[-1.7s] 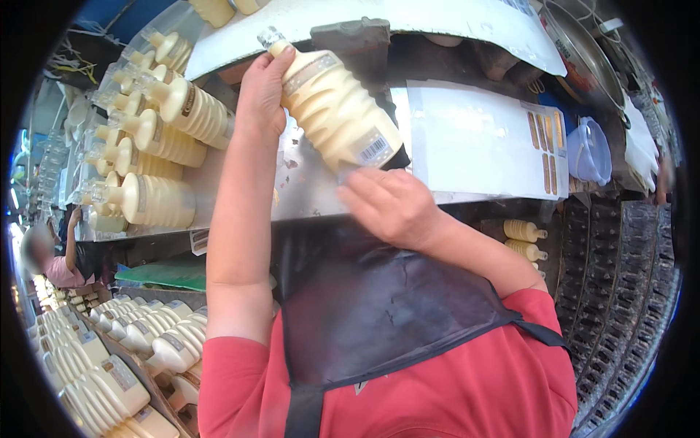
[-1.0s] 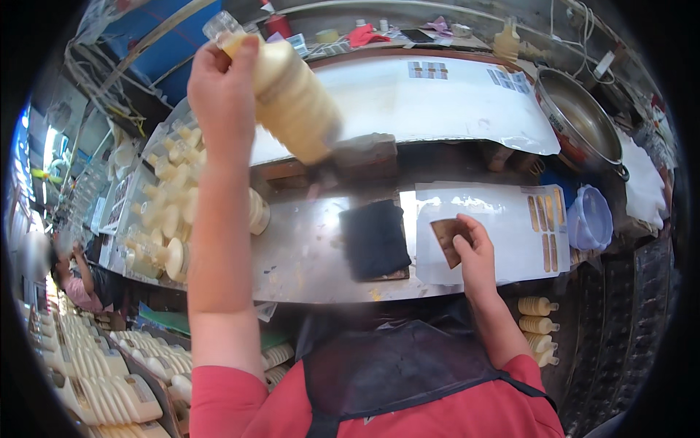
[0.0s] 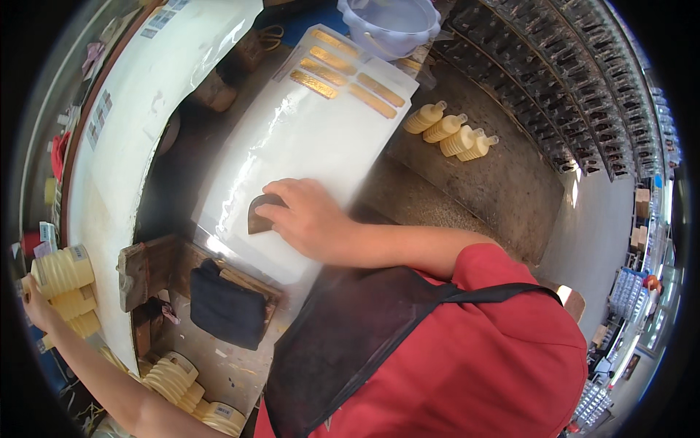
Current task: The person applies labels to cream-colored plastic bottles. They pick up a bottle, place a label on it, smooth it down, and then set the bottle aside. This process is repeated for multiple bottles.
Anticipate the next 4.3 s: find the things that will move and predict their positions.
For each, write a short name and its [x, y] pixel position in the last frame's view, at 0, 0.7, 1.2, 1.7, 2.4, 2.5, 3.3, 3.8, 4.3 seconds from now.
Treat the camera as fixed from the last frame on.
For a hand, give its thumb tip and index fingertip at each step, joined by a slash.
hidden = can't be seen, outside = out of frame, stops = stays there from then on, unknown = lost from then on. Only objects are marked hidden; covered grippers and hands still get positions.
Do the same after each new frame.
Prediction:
stack of label sheets: [267, 381] [267, 381] [267, 381] [267, 381] [257, 386] [260, 388] [270, 389] [269, 399] [265, 387]
left hand: [29, 272]/[25, 284] outside/[211, 410] [263, 369]/[269, 363] [268, 357]/[269, 350] [266, 364]/[262, 357] [270, 367]/[265, 359] [287, 371]/[281, 362] [296, 374]/[297, 367] [268, 355]/[271, 359]
right hand: [278, 223]/[264, 212] [213, 316]/[176, 318] [211, 345]/[178, 356] [181, 338]/[149, 355] [237, 378]/[225, 394] [265, 392]/[260, 406] [275, 352]/[264, 354] [273, 357]/[266, 357] [275, 344]/[261, 350]

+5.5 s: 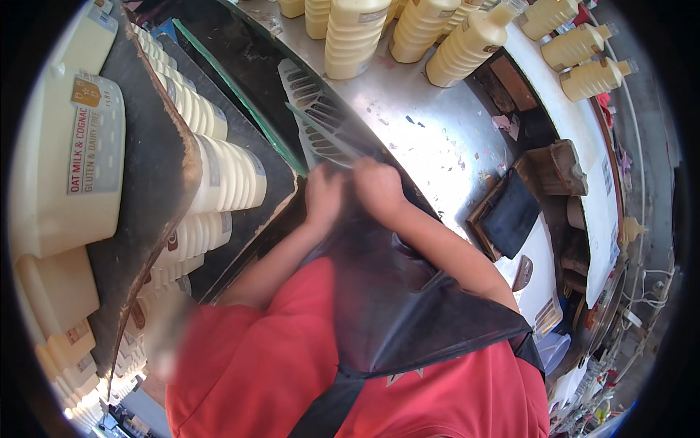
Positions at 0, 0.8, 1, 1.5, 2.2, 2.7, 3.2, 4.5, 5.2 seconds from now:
stack of label sheets: [323, 123] [324, 121] [322, 118] [328, 118] [329, 120] [321, 121] [321, 122] [351, 175] [363, 189]
left hand: [337, 171]/[323, 164] [336, 169]/[341, 167] [341, 165]/[344, 160] [334, 160]/[329, 147] [313, 143]/[334, 134] [318, 146]/[335, 138] [310, 143]/[331, 134] [294, 164]/[349, 146] [342, 163]/[349, 161]
right hand: [362, 176]/[361, 173] [353, 159]/[358, 162] [349, 154]/[358, 160] [363, 140]/[374, 152] [354, 154]/[356, 153] [352, 161]/[344, 149] [355, 155]/[358, 156] [391, 206]/[386, 206] [386, 216]/[386, 212]

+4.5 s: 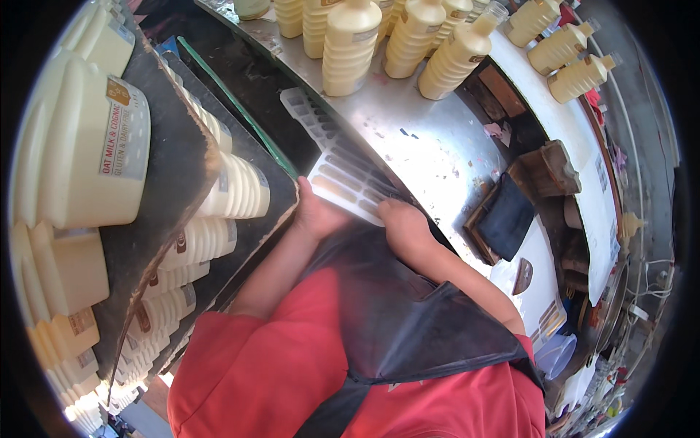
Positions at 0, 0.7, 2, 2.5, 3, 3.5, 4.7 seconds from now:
stack of label sheets: [350, 184] [355, 201] [533, 146] [528, 203] [549, 214] [520, 178] [521, 184]
left hand: [297, 177]/[349, 161] [342, 178]/[349, 176] [536, 254]/[551, 176] [473, 183]/[481, 184] [521, 160]/[524, 155] [497, 146]/[508, 154] [499, 152]/[502, 150]
right hand: [390, 217]/[385, 217] [386, 226]/[385, 223] [585, 266]/[591, 233] [564, 280]/[570, 265] [585, 330]/[601, 299] [556, 259]/[557, 249] [552, 260]/[559, 255]

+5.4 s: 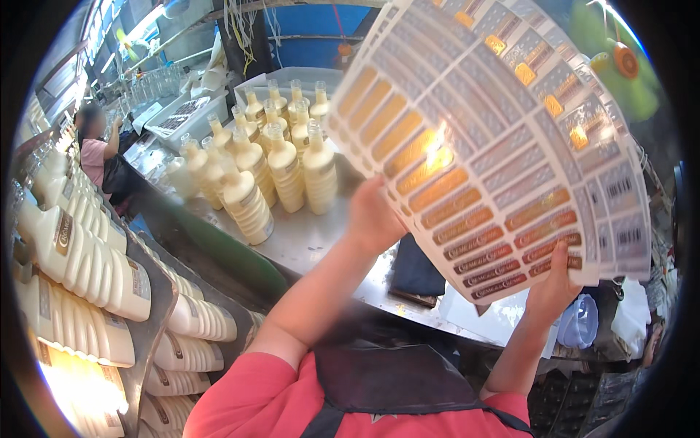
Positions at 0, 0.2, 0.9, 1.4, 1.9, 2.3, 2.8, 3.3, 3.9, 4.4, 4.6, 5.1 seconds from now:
brown scraper card: [482, 308] [482, 308] [482, 308] [482, 308] [482, 308] [482, 308] [482, 308] [484, 301] [486, 292] [485, 194] [457, 164] [420, 115]
stack of label sheets: [481, 153] [461, 124] [364, 64] [271, 52] [265, 61] [278, 64] [305, 83] stops
left hand: [388, 179]/[412, 161] [407, 176]/[417, 152] [298, 112]/[302, 94] [237, 79]/[229, 71] [254, 64]/[252, 58] [269, 61]/[271, 59] [282, 38]/[274, 45] [325, 12]/[340, 12] [430, 204]/[432, 202] [458, 186]/[464, 182] [433, 69]/[435, 87] [255, 63]/[248, 67]
right hand: [558, 244]/[571, 229] [544, 208]/[556, 191] [445, 96]/[443, 77] [407, 93]/[398, 84] [483, 195]/[473, 188] [518, 219]/[513, 215] [503, 236]/[497, 233] [466, 296]/[466, 275] [484, 293]/[488, 285] [485, 210]/[479, 186] [461, 169]/[453, 148] [433, 129]/[417, 116]

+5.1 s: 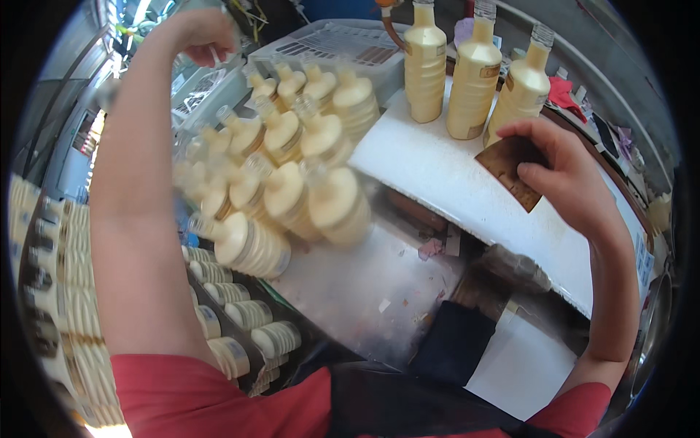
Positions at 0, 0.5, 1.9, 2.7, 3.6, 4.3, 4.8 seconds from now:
brown scraper card: [512, 170] [463, 200] [506, 252] [506, 268] [571, 136] outside outside
left hand: [237, 43]/[232, 48] [241, 44]/[240, 51] [241, 64]/[235, 68] [308, 75]/[306, 81] outside [523, 275]/[538, 260] [456, 288]/[474, 266]
right hand: [526, 176]/[504, 142] [476, 214]/[459, 192] [510, 261]/[511, 231] [511, 274]/[514, 247] [570, 138]/[551, 123] outside [500, 429]/[504, 431]

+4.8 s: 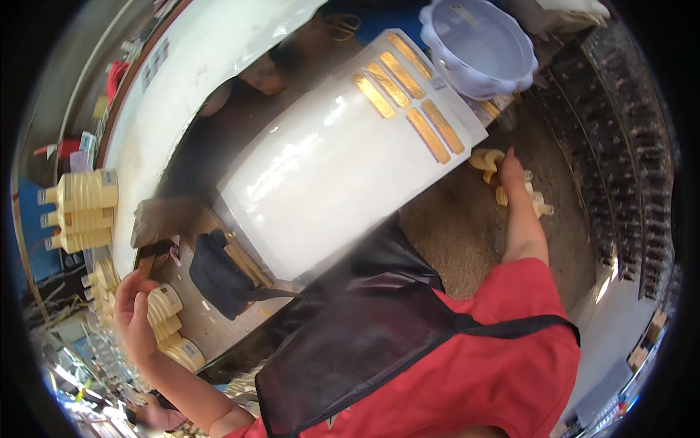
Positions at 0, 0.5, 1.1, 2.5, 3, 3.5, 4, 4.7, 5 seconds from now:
brown scraper card: [521, 225] [537, 273] [385, 0] hidden [375, 178] [405, 201] [446, 222] [250, 266] [190, 244]
plain cream ribbed bottle: [487, 161] [455, 258] [187, 246] [200, 244] [199, 240] [203, 242] [201, 241] [202, 242] [202, 246]
gold label strip: [374, 96] [374, 96] [374, 96] [375, 92] [309, 152] [335, 158] [397, 171] [180, 255] [143, 254]
left hand: [144, 292]/[139, 271] [321, 296]/[311, 241] [178, 276]/[178, 236] [187, 267]/[156, 244] [186, 265]/[158, 243] [188, 265]/[163, 246] [186, 266]/[163, 239] [178, 261]/[159, 240] [141, 259]/[152, 232]
right hand: [500, 159]/[507, 153] [512, 224]/[527, 212] outside [412, 114]/[406, 101] [336, 148]/[328, 138] [383, 153]/[376, 137] [437, 176]/[445, 172] [196, 227]/[213, 226] [152, 225]/[164, 226]

